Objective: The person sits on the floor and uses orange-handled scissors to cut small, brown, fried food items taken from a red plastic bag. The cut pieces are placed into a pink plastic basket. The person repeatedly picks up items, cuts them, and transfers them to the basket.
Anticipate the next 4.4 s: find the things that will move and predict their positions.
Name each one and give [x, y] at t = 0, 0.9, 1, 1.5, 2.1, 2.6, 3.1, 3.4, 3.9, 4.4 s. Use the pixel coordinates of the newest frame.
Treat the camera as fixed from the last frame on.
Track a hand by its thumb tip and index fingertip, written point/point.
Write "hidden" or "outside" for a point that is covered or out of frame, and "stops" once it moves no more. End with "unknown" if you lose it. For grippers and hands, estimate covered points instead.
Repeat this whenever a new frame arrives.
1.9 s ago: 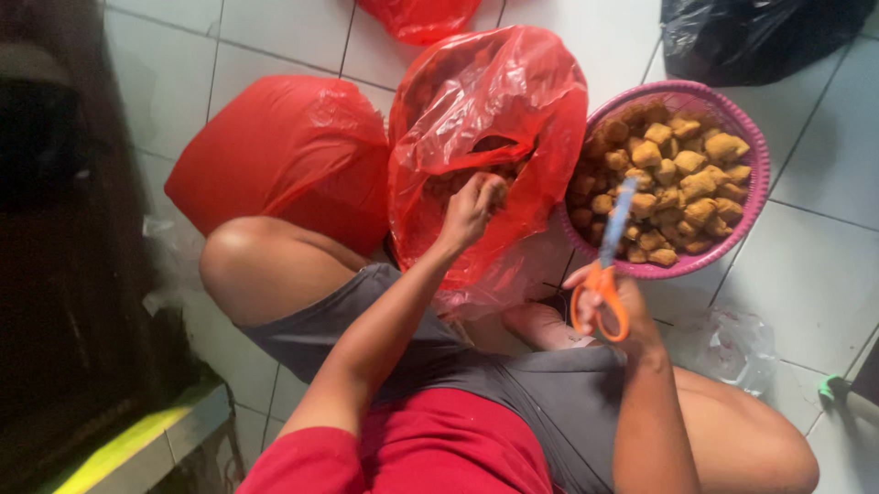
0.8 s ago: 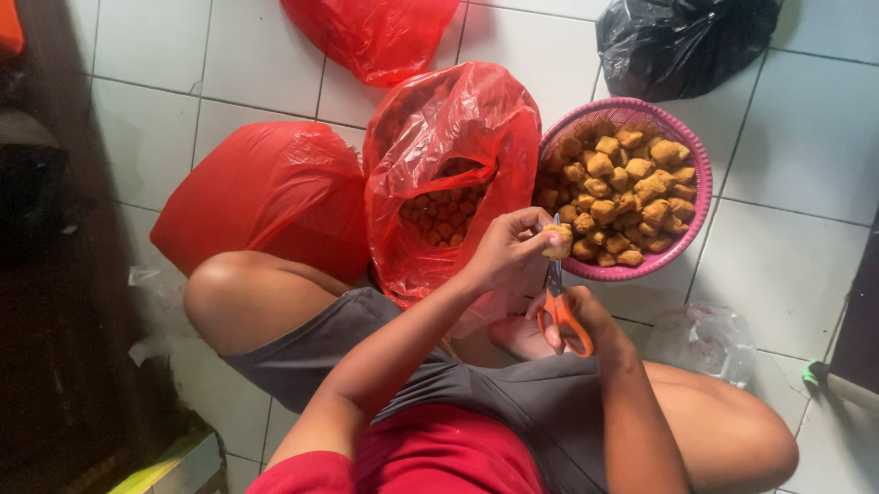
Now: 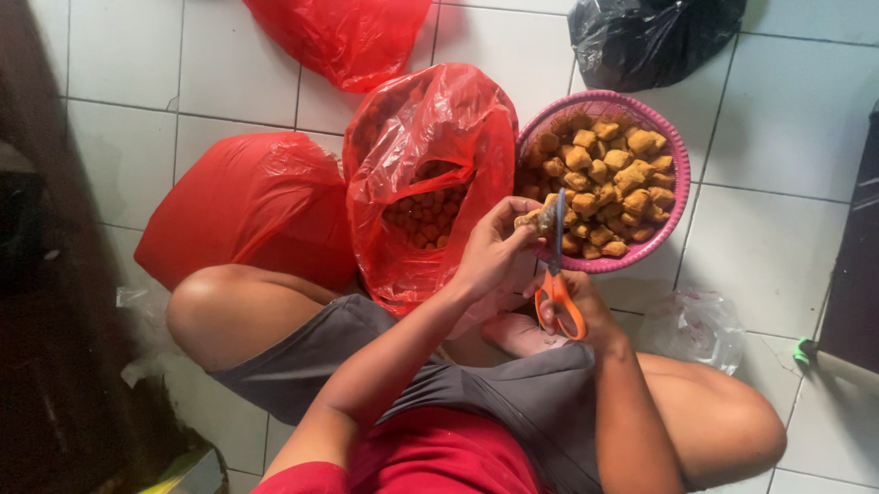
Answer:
orange-handled scissors: [555, 268] [581, 261] [582, 261] [574, 255] [592, 286] [707, 327] [638, 422] [638, 408] [653, 413] [653, 395]
fried tofu piece: hidden hidden hidden hidden hidden [564, 290] [582, 251] [599, 268] [607, 298] [627, 329]
fried tofu piece: hidden hidden hidden hidden hidden hidden hidden hidden [560, 301] [579, 322]
left hand: [531, 226]/[538, 215] [424, 204]/[420, 204] [431, 215]/[416, 201] [457, 233]/[455, 212] [458, 231]/[457, 221] [572, 291]/[565, 285] [551, 247]/[582, 242] [570, 268]/[600, 268] [598, 303]/[606, 291] [623, 337]/[627, 328]
right hand: [539, 308]/[533, 296] [569, 299]/[552, 284] [563, 293]/[551, 283] [562, 272]/[549, 274] [566, 323]/[576, 289] [667, 373]/[678, 328] outside/[599, 415] outside/[597, 420] [677, 465]/[598, 428] [644, 467]/[604, 418]

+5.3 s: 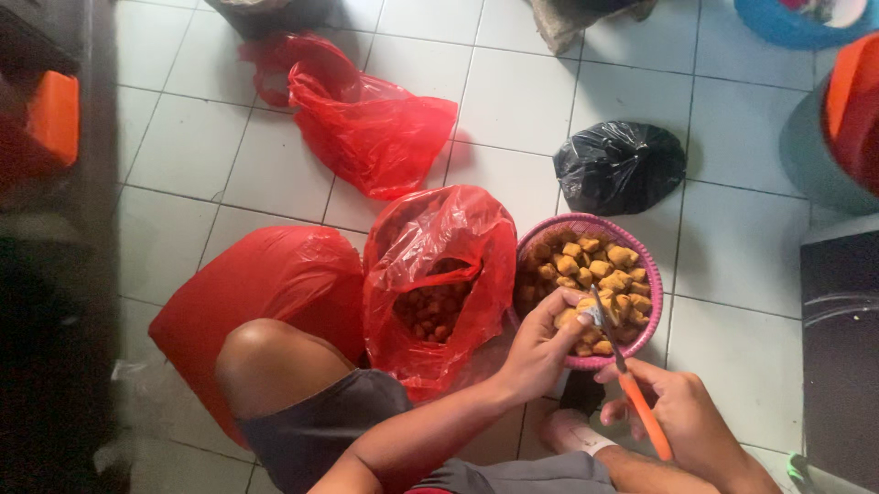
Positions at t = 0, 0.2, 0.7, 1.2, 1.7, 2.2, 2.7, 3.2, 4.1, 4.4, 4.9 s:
orange-handled scissors: [622, 368] [652, 352] [614, 353] [592, 351] [604, 377] [606, 377] [596, 374] [595, 355] [667, 326] [644, 325] [632, 330]
fried tofu piece: [564, 320] [560, 318] [560, 322] [549, 309] [563, 254] [585, 307] [572, 308] [562, 292] hidden hidden hidden
left hand: [586, 315]/[587, 315] [576, 314]/[577, 314] [569, 323]/[574, 315] [548, 307]/[564, 302] [548, 251]/[567, 232] [595, 322]/[601, 268] [577, 317]/[578, 283] [554, 293]/[569, 275] [521, 295]/[518, 284] [454, 335]/[437, 314] [450, 317]/[440, 304]
right hand: [619, 394]/[606, 377] [628, 392]/[617, 369] [601, 391]/[592, 371] [576, 391]/[579, 368] [649, 442]/[568, 399] [607, 417]/[577, 407] [596, 397]/[582, 402] [590, 383]/[578, 376] [647, 369]/[632, 356] [632, 367]/[615, 354] [619, 370]/[606, 354]

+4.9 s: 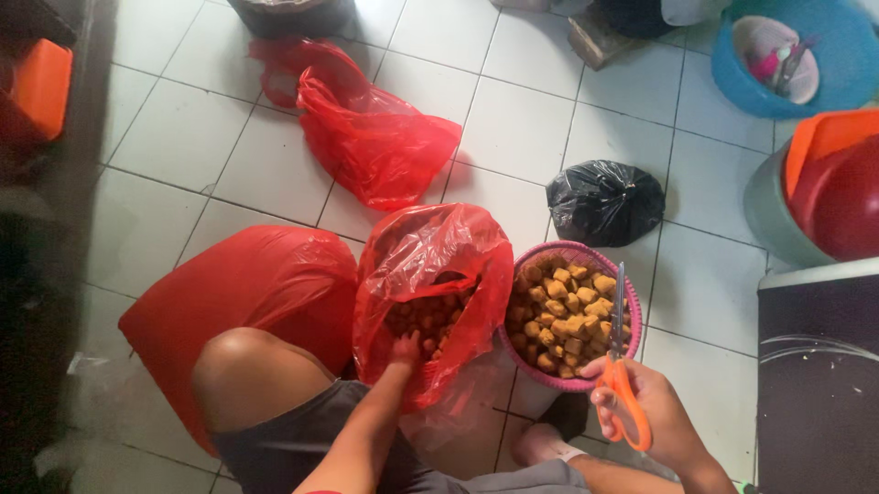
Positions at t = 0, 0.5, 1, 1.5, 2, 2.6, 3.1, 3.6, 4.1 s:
orange-handled scissors: [615, 355] [605, 364] [585, 389] [591, 400] [610, 374] [598, 366] [579, 400] [575, 394] [575, 378]
fried tofu piece: hidden hidden [539, 273] [571, 330] hidden hidden hidden hidden hidden
fried tofu piece: hidden hidden hidden [541, 336] [535, 348] [545, 312] [551, 301] [567, 345] [566, 325]
left hand: [434, 328]/[424, 315] [448, 341]/[442, 327] [540, 278]/[553, 262] [574, 346]/[590, 325] [539, 356]/[545, 347] [536, 313]/[561, 287] [550, 311]/[544, 250] [569, 358]/[568, 279] [563, 333]/[563, 313]
right hand: [601, 393]/[589, 376] [589, 405]/[576, 386] [620, 438]/[549, 417] [605, 465]/[557, 432] [595, 415]/[599, 406] [602, 414]/[568, 400] [601, 466]/[544, 437] [571, 426]/[563, 426] [566, 410]/[563, 391]

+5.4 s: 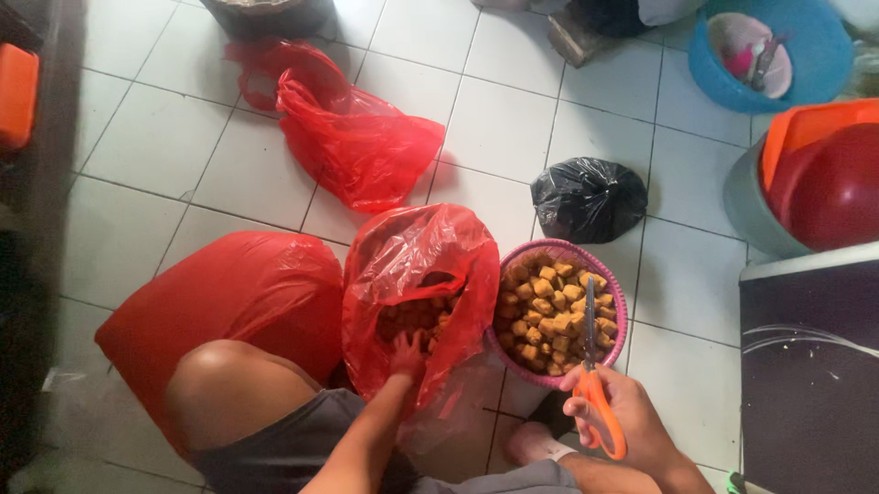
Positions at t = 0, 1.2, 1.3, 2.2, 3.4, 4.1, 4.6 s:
orange-handled scissors: [591, 365] [566, 386] [576, 391] [584, 388] [581, 372] [566, 360] [564, 365]
fried tofu piece: hidden hidden [482, 337] [589, 319] hidden hidden hidden
left hand: [428, 334]/[422, 324] [440, 362]/[444, 359] [487, 348]/[493, 345] [585, 328]/[590, 288] [453, 315]/[454, 311] [430, 342]/[409, 323] [422, 361]/[421, 339]
right hand: [570, 401]/[567, 389] [554, 431]/[550, 412] [569, 444]/[544, 414] [573, 436]/[541, 411] [560, 411]/[561, 402] [546, 400]/[545, 390] [544, 406]/[546, 395]

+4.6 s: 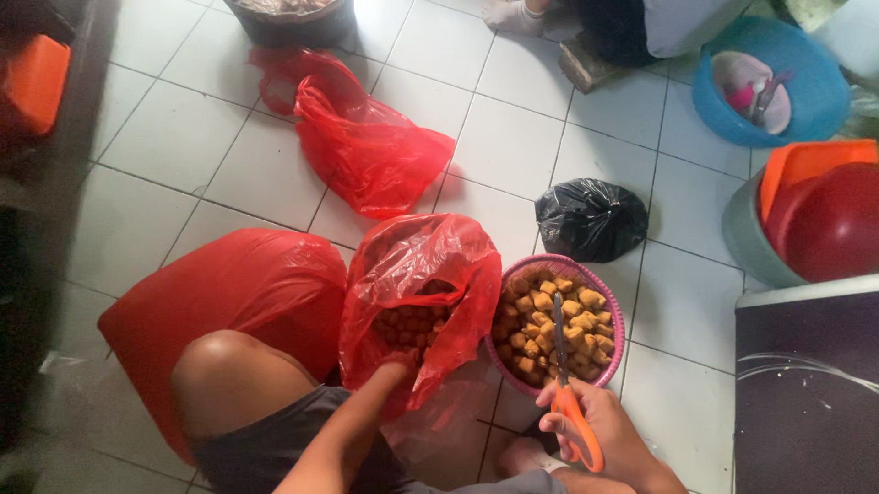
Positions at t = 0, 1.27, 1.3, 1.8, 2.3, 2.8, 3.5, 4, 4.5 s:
orange-handled scissors: [563, 379] [574, 403] [574, 403] [558, 386] [558, 380] [498, 417] [595, 358] [588, 359] [499, 359]
fried tofu piece: hidden [555, 323] [556, 325] [557, 334] [544, 321] [494, 328] hidden hidden hidden
left hand: [418, 373]/[418, 351] [551, 329]/[554, 308] [552, 334]/[553, 313] [553, 346]/[555, 325] [536, 324]/[544, 314] [499, 331]/[490, 329] [403, 296]/[395, 291] [421, 297]/[422, 296] [460, 336]/[465, 356]
right hand: [542, 417]/[543, 408] [597, 457]/[544, 442] [593, 456]/[546, 443] [549, 419]/[541, 411] [547, 410]/[538, 401] [498, 471]/[508, 435] [562, 390]/[559, 373] [559, 389]/[561, 376] [481, 392]/[484, 374]

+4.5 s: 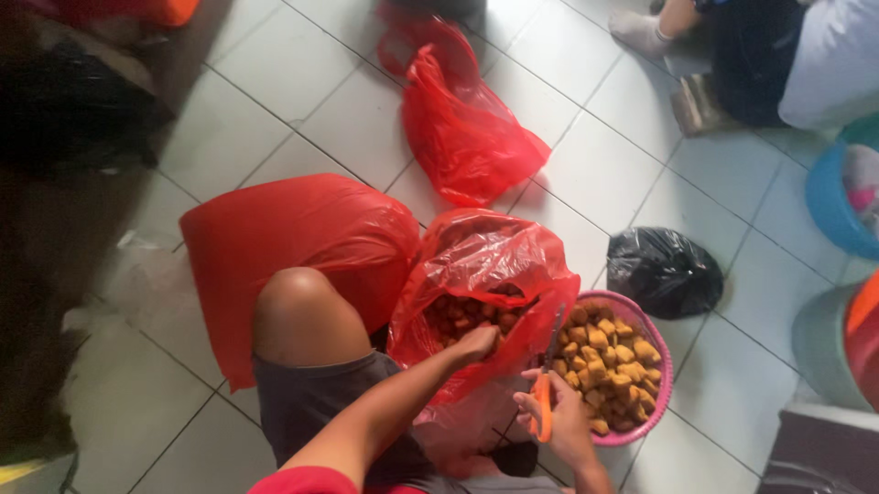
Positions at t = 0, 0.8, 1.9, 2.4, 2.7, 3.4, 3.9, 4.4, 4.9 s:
orange-handled scissors: [545, 370] [579, 411] [543, 402] [547, 396] [520, 413] [579, 390] [568, 377] [565, 380] [564, 387]
fried tofu piece: hidden [581, 324] [581, 358] [540, 343] [535, 366] hidden hidden hidden hidden
left hand: [504, 329]/[504, 350] [576, 322]/[585, 313] [587, 365]/[590, 351] [546, 344]/[541, 340] [541, 362]/[532, 351] [441, 315]/[449, 295] [445, 317]/[436, 295] [432, 333]/[439, 318] [443, 312]/[431, 285]
right hand: [519, 398]/[525, 380] [602, 460]/[535, 419] [528, 430]/[523, 412] [531, 420]/[523, 408] [509, 445]/[498, 427] [564, 420]/[545, 400] [552, 403]/[535, 390] [546, 403]/[533, 390] [542, 410]/[531, 397]

